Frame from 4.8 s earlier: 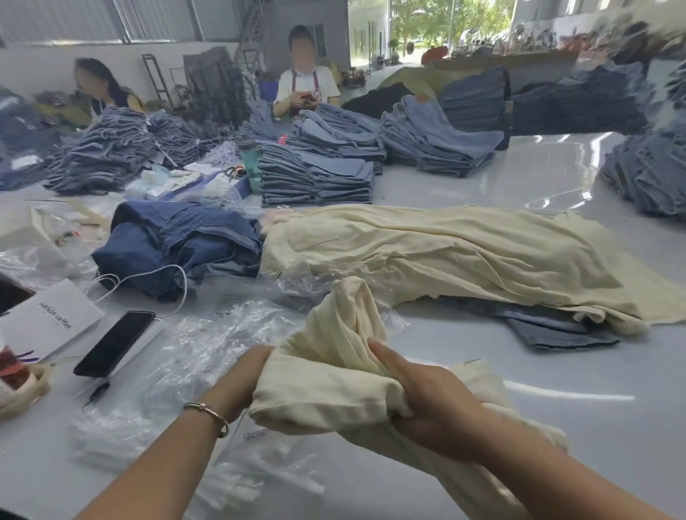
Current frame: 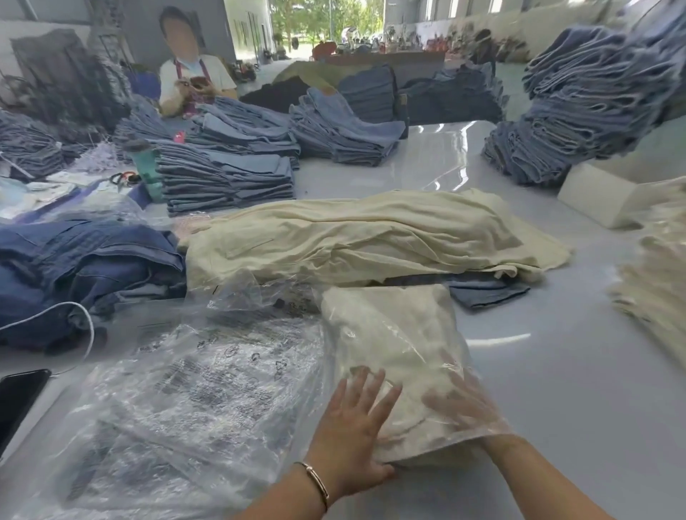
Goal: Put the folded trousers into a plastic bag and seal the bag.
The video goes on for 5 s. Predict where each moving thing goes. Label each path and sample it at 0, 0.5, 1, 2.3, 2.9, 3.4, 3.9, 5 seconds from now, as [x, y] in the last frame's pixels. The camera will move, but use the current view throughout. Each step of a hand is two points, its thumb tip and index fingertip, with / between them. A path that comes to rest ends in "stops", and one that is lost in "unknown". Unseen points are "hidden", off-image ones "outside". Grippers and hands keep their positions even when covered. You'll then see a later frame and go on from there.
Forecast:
folded beige trousers: [399, 370] [388, 381] [431, 384] [419, 383] [419, 383] [432, 376] [518, 356] outside
clear plastic bag: [402, 370] [392, 390] [432, 389] [422, 400] [421, 398] [423, 379] [493, 358] outside
left hand: [392, 463]/[395, 378] [323, 477]/[354, 437] [362, 475]/[401, 421] [342, 507]/outside [320, 495]/[313, 510] [375, 398]/[354, 420] [485, 353]/[460, 343] outside

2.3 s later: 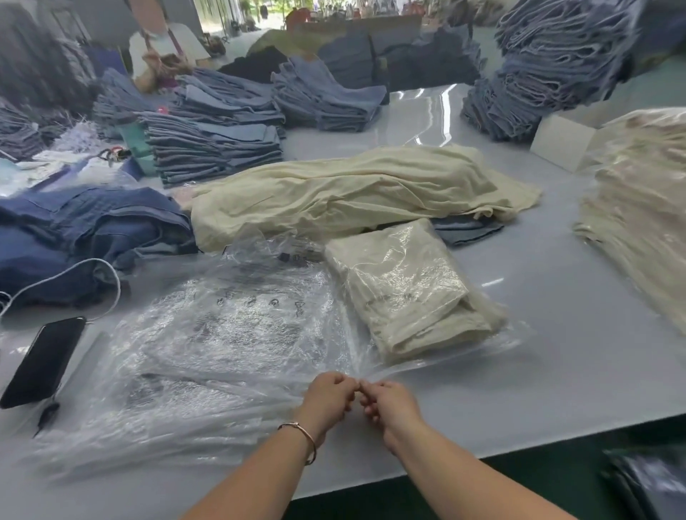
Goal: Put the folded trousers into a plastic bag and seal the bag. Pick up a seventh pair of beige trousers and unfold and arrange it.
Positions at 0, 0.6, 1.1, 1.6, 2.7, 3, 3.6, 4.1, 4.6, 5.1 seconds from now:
folded beige trousers: [411, 289] [411, 289] [417, 286] [472, 261] outside [660, 96] stops
clear plastic bag: [414, 302] [412, 304] [407, 296] [456, 271] outside [661, 94] stops
beige trousers: [359, 193] [359, 193] [359, 193] [359, 193] [359, 193] [359, 193] [359, 193] [348, 203] [354, 172] [415, 214]
left hand: [355, 386]/[354, 392] [336, 380]/[333, 388] [375, 309]/[359, 331] [462, 256]/[443, 257] outside outside [322, 209]/[322, 208] [285, 200]/[284, 204] [292, 144]/[283, 121] [364, 232]/[378, 223]
right hand: [359, 383]/[360, 390] [522, 344]/[526, 351] [451, 285]/[473, 286] [499, 269]/[503, 266] outside outside [379, 205]/[371, 192] [354, 180]/[344, 174] [378, 106]/[386, 122] [462, 220]/[473, 227]

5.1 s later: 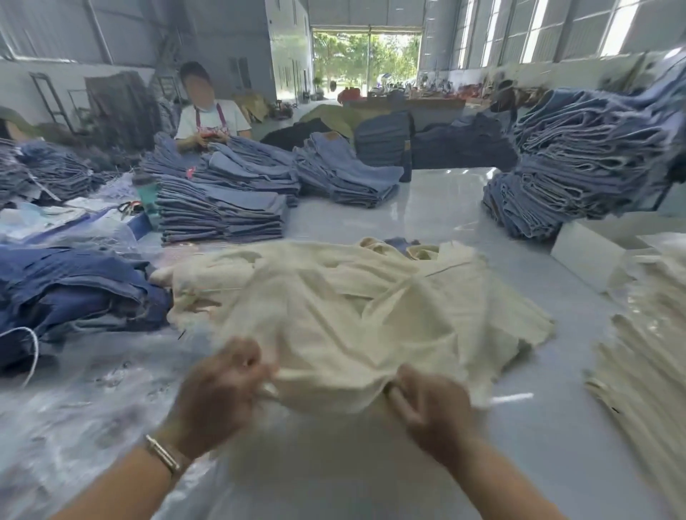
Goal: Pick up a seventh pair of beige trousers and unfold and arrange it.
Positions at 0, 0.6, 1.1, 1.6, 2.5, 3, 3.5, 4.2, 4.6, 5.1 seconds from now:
beige trousers: [364, 338] [379, 406] [356, 402] [320, 379] [310, 390] [296, 413] [300, 426] [294, 417] [268, 408] [252, 394]
left hand: [257, 377]/[277, 368] [277, 432]/[214, 397] [212, 430]/[196, 421] [144, 353]/[127, 352] [254, 484]/[262, 423] [218, 462]/[238, 444] [235, 465]/[218, 465] [161, 439]/[169, 427] [153, 396]/[143, 365] [150, 326]/[160, 326]
right hand: [389, 380]/[405, 391] [405, 508]/[393, 479] [369, 466]/[367, 424] [361, 448]/[358, 379] [350, 450]/[347, 433] [276, 517]/[301, 499] [413, 473]/[412, 440] [283, 414]/[303, 389] [261, 386]/[257, 385] [257, 377]/[269, 365]

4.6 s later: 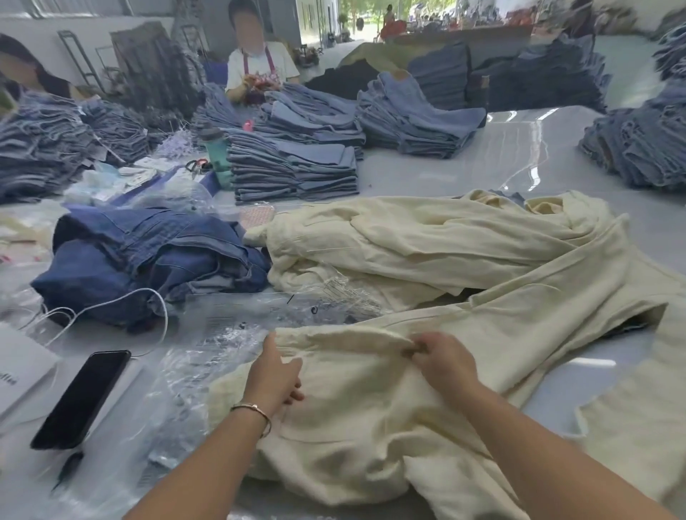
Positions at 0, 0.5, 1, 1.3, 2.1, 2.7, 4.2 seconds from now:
beige trousers: [418, 375] [407, 362] [426, 346] [436, 383] [425, 419] [406, 392] [457, 379]
left hand: [295, 359]/[275, 328] [286, 289]/[292, 289] [228, 407]/[259, 383] [195, 504]/[243, 459] [309, 462]/[285, 423] [457, 406]/[466, 388] [678, 442]/[654, 439]
right hand: [409, 353]/[402, 351] [416, 345]/[426, 332] [404, 408]/[388, 376] [450, 477]/[422, 465] [472, 446]/[473, 394] [534, 466]/[531, 439] outside

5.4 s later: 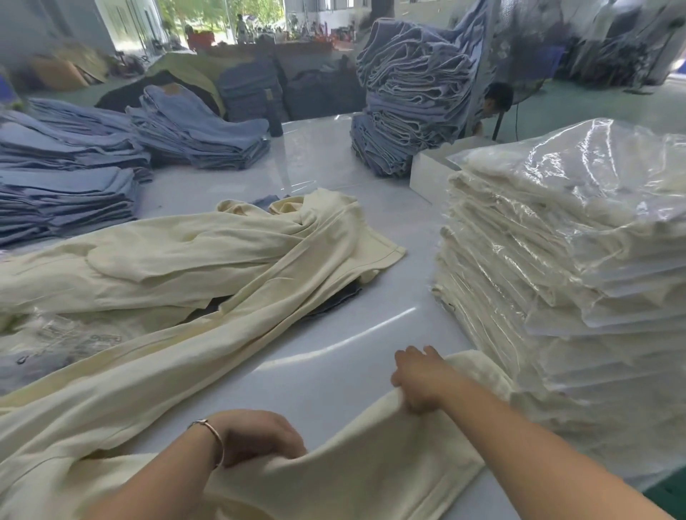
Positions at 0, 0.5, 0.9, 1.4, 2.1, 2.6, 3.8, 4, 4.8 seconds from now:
beige trousers: [182, 402] [192, 396] [176, 421] [176, 421] [176, 421] [174, 408] [189, 380] [193, 383] [237, 370]
left hand: [303, 465]/[303, 470] [275, 381]/[283, 372] [291, 374]/[295, 350] [285, 422]/[283, 411] [83, 400]/[85, 403] [89, 357]/[87, 365] [204, 403]/[207, 402] [191, 394]/[193, 401] [241, 343]/[238, 353]
right hand: [412, 388]/[404, 388] [404, 385]/[395, 374] [387, 306]/[383, 275] [400, 384]/[411, 347] [359, 387]/[361, 362] [282, 308]/[287, 330] [368, 302]/[381, 282] [350, 301]/[357, 284] [345, 266]/[337, 245]

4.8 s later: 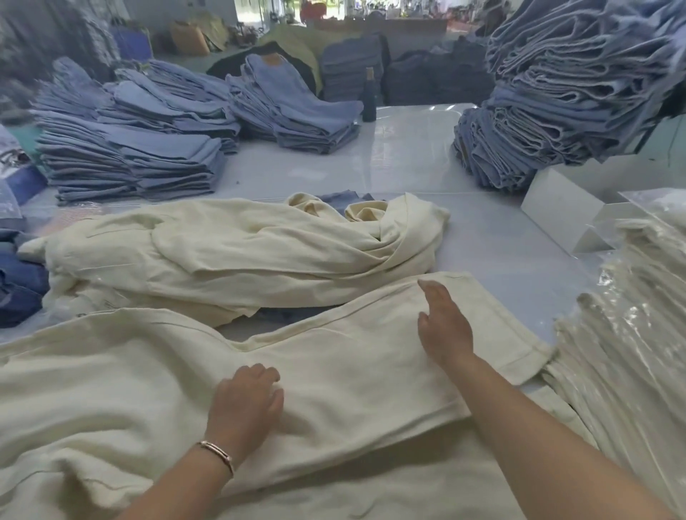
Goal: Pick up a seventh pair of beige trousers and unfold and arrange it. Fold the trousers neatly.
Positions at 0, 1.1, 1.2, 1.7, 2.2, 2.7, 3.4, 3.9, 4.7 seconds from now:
beige trousers: [268, 413] [254, 391] [251, 395] [253, 422] [185, 453] [131, 459] [74, 431] [92, 427] [100, 451]
left hand: [278, 388]/[274, 392] [275, 419]/[265, 405] [258, 445]/[259, 431] [216, 483]/[232, 461] [55, 488]/[91, 468] outside outside outside outside
right hand: [426, 311]/[421, 280] [374, 348]/[383, 318] [366, 357]/[374, 326] [395, 403]/[368, 381] [164, 468]/[178, 425] [44, 515]/[72, 453] outside outside outside

